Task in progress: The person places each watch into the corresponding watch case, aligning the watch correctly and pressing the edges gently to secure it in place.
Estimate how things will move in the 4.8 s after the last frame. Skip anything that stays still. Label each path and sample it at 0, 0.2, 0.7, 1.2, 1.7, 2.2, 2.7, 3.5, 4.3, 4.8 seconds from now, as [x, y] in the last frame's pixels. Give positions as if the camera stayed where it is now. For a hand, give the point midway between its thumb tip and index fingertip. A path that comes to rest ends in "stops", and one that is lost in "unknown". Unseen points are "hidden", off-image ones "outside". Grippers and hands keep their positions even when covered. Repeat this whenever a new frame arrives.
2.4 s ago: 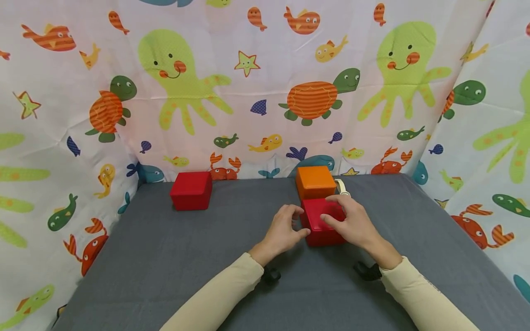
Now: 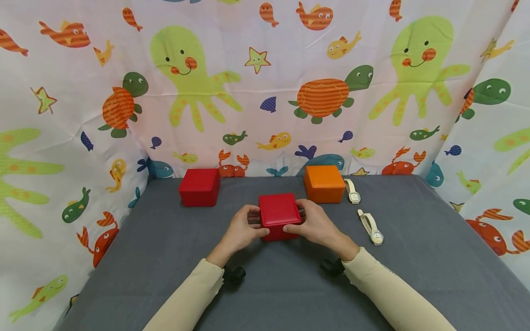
red hinged watch case: [279, 217] [270, 216] [260, 215] stops
left hand: [267, 219] [258, 219] [248, 220] stops
right hand: [290, 214] [282, 214] [273, 215] [275, 214] [273, 212] [272, 212] [270, 217] [272, 223] [272, 213] [269, 194]

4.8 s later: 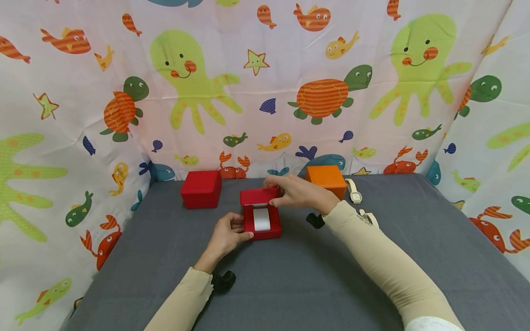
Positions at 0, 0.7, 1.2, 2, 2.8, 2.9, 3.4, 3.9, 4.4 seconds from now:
cream watch with round face: [370, 219] [370, 219] [370, 219] [370, 219] [370, 219] [370, 219] [370, 219] [377, 235] [375, 234]
left hand: [250, 225] [250, 224] [251, 226] [250, 225] [259, 217] [260, 216] [264, 216] stops
right hand: [269, 195] [268, 179] [269, 177] [274, 177] [319, 211] [327, 214] [361, 220] [373, 223] [373, 226]

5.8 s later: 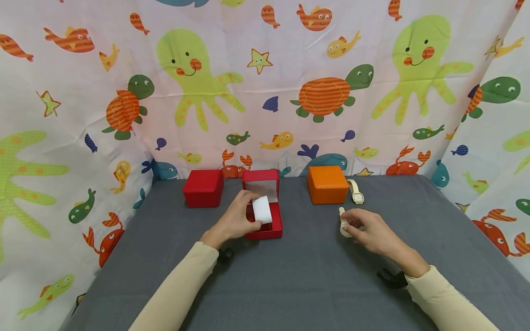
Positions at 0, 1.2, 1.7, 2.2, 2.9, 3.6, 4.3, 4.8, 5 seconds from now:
white watch cushion: [262, 210] [266, 211] [264, 211] [260, 205] [259, 200] stops
cream watch with round face: [345, 225] [274, 200] [270, 205] [266, 203] [265, 196] [264, 198] [264, 196] [263, 196] [262, 202]
left hand: [264, 211] [267, 208] [264, 207] [260, 204] [259, 200] stops
right hand: [342, 224] [277, 199] [274, 201] [269, 204] [267, 201] [268, 199] [271, 198] [269, 201] [270, 203]

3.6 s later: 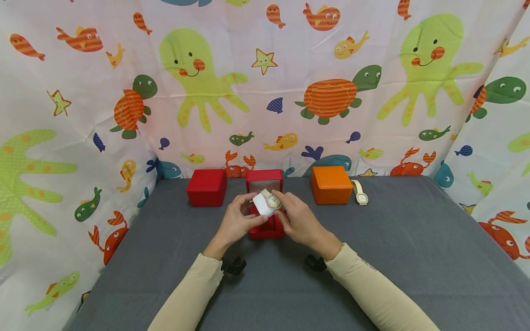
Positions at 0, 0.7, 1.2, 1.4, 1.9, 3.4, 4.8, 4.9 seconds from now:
white watch cushion: [264, 203] [265, 202] [263, 201] [262, 203] [267, 213] stops
cream watch with round face: [272, 201] [272, 199] [271, 200] [269, 205] [274, 218] stops
right hand: [275, 202] [278, 201] [276, 204] [276, 207] [277, 212] [276, 215] stops

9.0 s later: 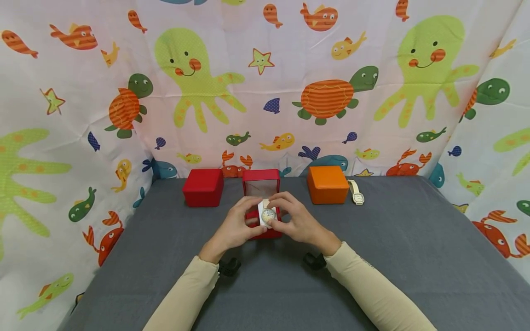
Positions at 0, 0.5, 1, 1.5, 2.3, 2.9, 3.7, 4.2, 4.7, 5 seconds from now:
cream watch with round face: [268, 215] [270, 213] [267, 212] [264, 212] [260, 207] [261, 208] [262, 212] stops
left hand: [268, 213] [270, 215] [267, 213] [266, 214] [261, 210] [262, 210] [263, 214] [263, 214] [257, 218] [255, 219]
right hand: [270, 215] [272, 211] [272, 216] [271, 216] [266, 210] [267, 211] [267, 214] [267, 213] [279, 196] [280, 181]

